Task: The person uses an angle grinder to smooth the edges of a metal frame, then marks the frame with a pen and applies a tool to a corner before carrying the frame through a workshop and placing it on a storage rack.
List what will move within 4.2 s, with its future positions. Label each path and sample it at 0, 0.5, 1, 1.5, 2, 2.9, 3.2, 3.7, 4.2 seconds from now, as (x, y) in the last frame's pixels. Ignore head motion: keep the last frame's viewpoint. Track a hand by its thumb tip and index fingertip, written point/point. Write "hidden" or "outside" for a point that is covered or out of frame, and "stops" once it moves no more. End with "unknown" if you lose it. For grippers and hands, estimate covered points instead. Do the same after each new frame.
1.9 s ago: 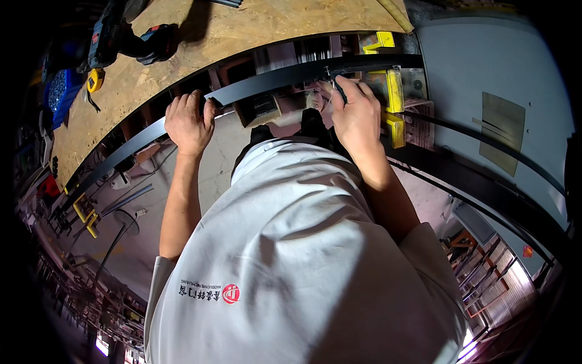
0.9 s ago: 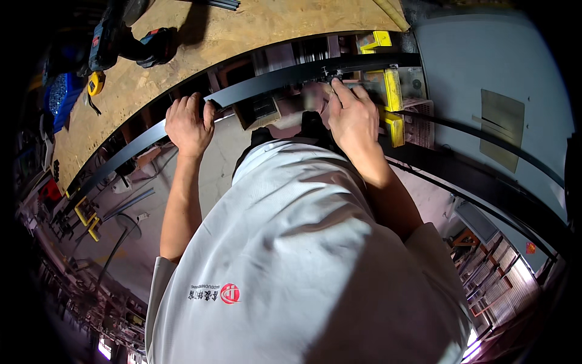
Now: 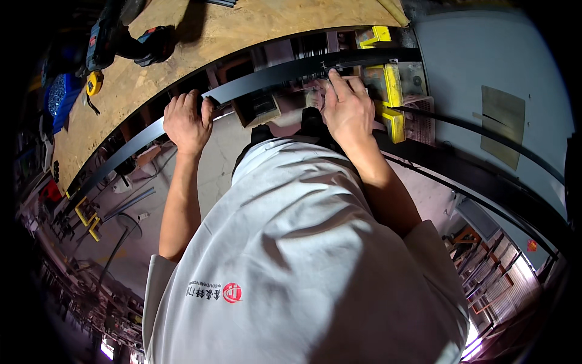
black utility knife: (333, 82) (330, 82) (332, 82) (336, 85) (338, 83) (336, 86) (334, 85) (334, 88) (344, 85)
right hand: (329, 89)/(332, 71) (329, 89)/(330, 72) (330, 88)/(331, 75) (334, 89)/(335, 73) (336, 87)/(338, 71) (335, 89)/(336, 74) (332, 87)/(334, 72) (334, 91)/(335, 77) (343, 85)/(344, 73)

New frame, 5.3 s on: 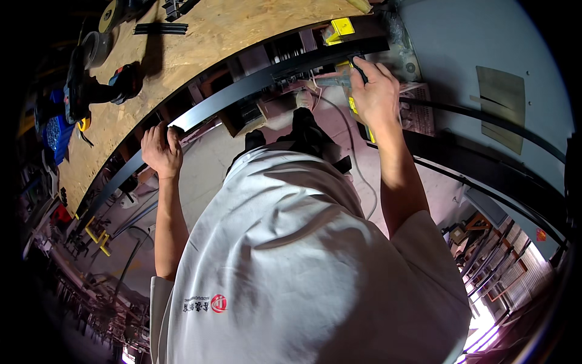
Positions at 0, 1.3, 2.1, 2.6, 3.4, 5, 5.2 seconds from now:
long dark metal frame profile: (211, 106) (211, 107) (209, 109) (209, 108) (209, 107) (197, 114) (183, 119)
black utility knife: (360, 73) (363, 76) (362, 72) (362, 73) (358, 74) (342, 122) (322, 150)
right hand: (355, 70)/(356, 59) (358, 75)/(357, 63) (358, 70)/(357, 59) (358, 73)/(358, 63) (356, 74)/(356, 62) (339, 122)/(334, 114) (335, 144)/(320, 134)

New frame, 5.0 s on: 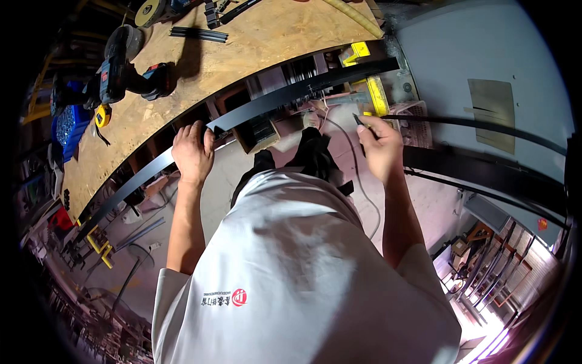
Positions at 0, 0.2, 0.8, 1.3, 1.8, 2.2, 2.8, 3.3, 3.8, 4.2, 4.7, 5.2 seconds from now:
long dark metal frame profile: (229, 120) (217, 123) (195, 86) (195, 86) (195, 86) (195, 86) (82, 228) (82, 235) (82, 234) (82, 233) stops
black utility knife: (366, 128) (355, 150) (254, 190) (152, 243) (105, 258) (84, 258) (90, 271) (85, 253) (84, 245) stops
left hand: (208, 130)/(200, 123) (201, 137)/(193, 124) (234, 252)/(236, 245) (196, 272)/(197, 269) (147, 274)/(146, 269) (92, 266)/(85, 261) (77, 237)/(75, 229) (80, 241)/(77, 237) stops
right hand: (364, 128)/(359, 122) (366, 144)/(353, 136) (254, 181)/(247, 182) (145, 237)/(147, 241) (101, 253)/(104, 259) (81, 253)/(83, 258) (88, 269)/(88, 268) (82, 249)/(85, 252) (82, 242)/(84, 244) stops

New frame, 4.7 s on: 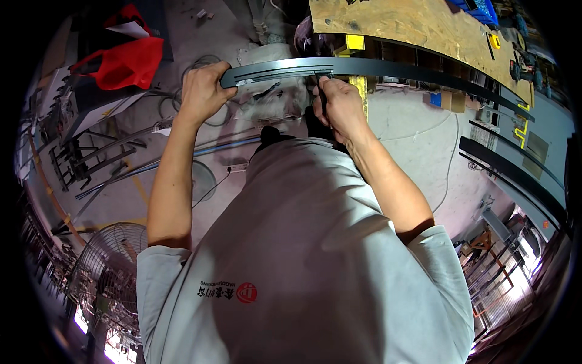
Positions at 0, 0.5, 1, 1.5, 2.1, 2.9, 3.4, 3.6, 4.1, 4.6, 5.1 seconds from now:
black utility knife: (323, 95) (325, 96) (325, 95) (323, 95) (318, 92) (316, 95) (316, 93) (312, 90) (309, 89) (318, 91) (320, 92)
right hand: (323, 76)/(315, 92) (327, 76)/(318, 92) (326, 75)/(319, 93) (324, 76)/(317, 92) (318, 76)/(312, 91) (315, 81)/(311, 96) (315, 83)/(311, 99) (312, 80)/(308, 97) (308, 83)/(304, 97) (319, 83)/(312, 97) (322, 82)/(315, 98)

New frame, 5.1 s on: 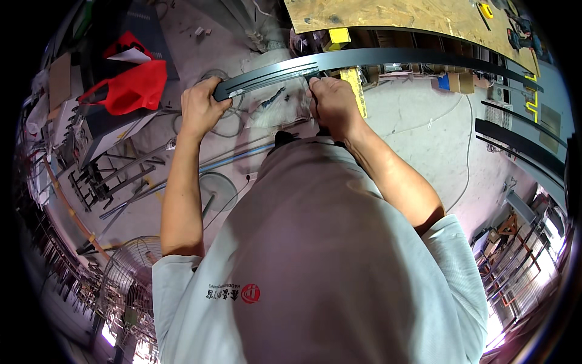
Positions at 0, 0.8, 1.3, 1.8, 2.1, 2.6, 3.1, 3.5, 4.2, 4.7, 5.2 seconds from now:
long dark metal frame profile: (386, 56) (386, 56) (380, 56) (380, 56) (378, 56) (378, 56) (362, 58) stops
black utility knife: (313, 91) (311, 94) (310, 88) (325, 93) (325, 87) (311, 87) (253, 112) stops
right hand: (312, 80)/(308, 97) (310, 88)/(307, 100) (309, 102)/(311, 99) (319, 97)/(321, 98) (318, 90)/(321, 89) (306, 87)/(311, 86) (251, 100)/(246, 116) (249, 94)/(243, 107) (249, 97)/(245, 110) (251, 99)/(247, 113) (254, 99)/(250, 111)

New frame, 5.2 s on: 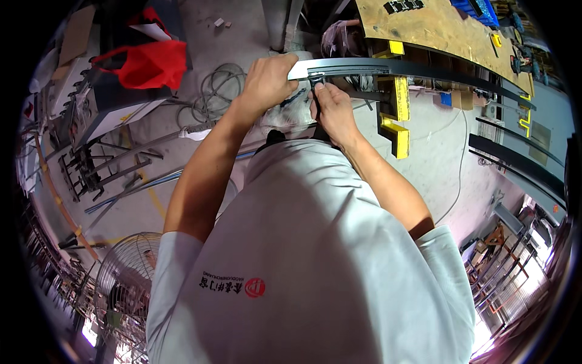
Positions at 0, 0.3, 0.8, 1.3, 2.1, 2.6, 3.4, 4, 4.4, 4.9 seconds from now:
black utility knife: (316, 96) (325, 92) (323, 89) (320, 96) (418, 141) (403, 121) (378, 99) (336, 68) (333, 66) (352, 77)
left hand: (294, 79)/(293, 67) (294, 78)/(293, 66) (293, 80)/(294, 65) (293, 79)/(293, 65) (287, 80)/(286, 64) (284, 81)/(281, 63) (297, 83)/(299, 58) (302, 83)/(305, 74) stops
right hand: (318, 87)/(310, 98) (324, 93)/(321, 103) (324, 93)/(323, 94) (320, 90)/(312, 98) (414, 140)/(410, 144) (401, 114)/(399, 119) (377, 103)/(374, 96) (339, 62)/(338, 71) (326, 62)/(328, 71) (340, 76)/(340, 74)

